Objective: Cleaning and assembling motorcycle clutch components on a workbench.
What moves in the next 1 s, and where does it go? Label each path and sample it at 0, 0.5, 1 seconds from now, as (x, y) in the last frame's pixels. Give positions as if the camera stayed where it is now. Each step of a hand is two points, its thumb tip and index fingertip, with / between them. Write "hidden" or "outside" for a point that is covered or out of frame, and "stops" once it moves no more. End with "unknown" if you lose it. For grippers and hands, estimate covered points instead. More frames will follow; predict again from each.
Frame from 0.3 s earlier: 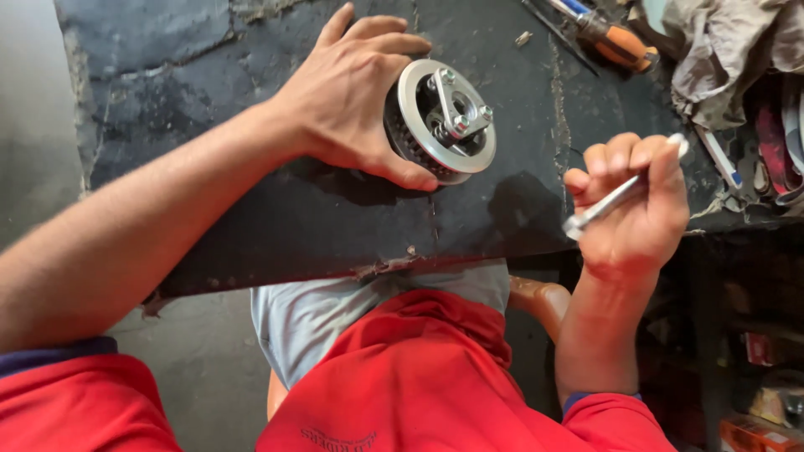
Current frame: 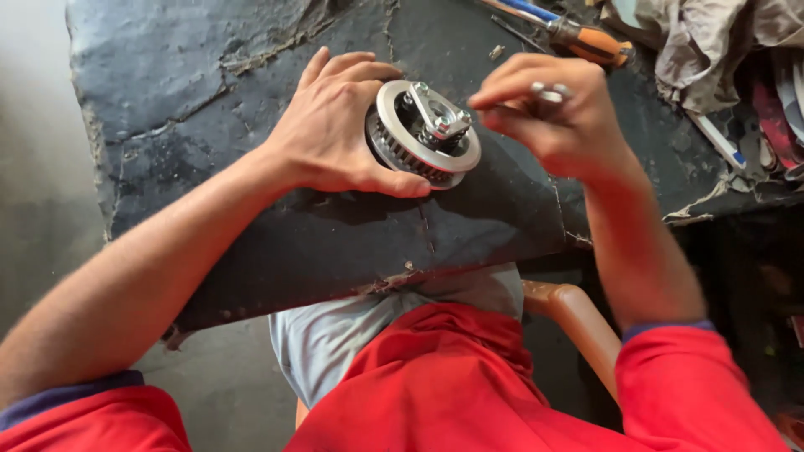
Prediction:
silver wrench: (548, 95) (481, 119) (474, 139)
left hand: (415, 195)/(404, 97) (414, 198)/(392, 107) (417, 199)/(389, 105)
right hand: (491, 109)/(488, 92) (439, 130)/(439, 117) (440, 130)/(441, 118)

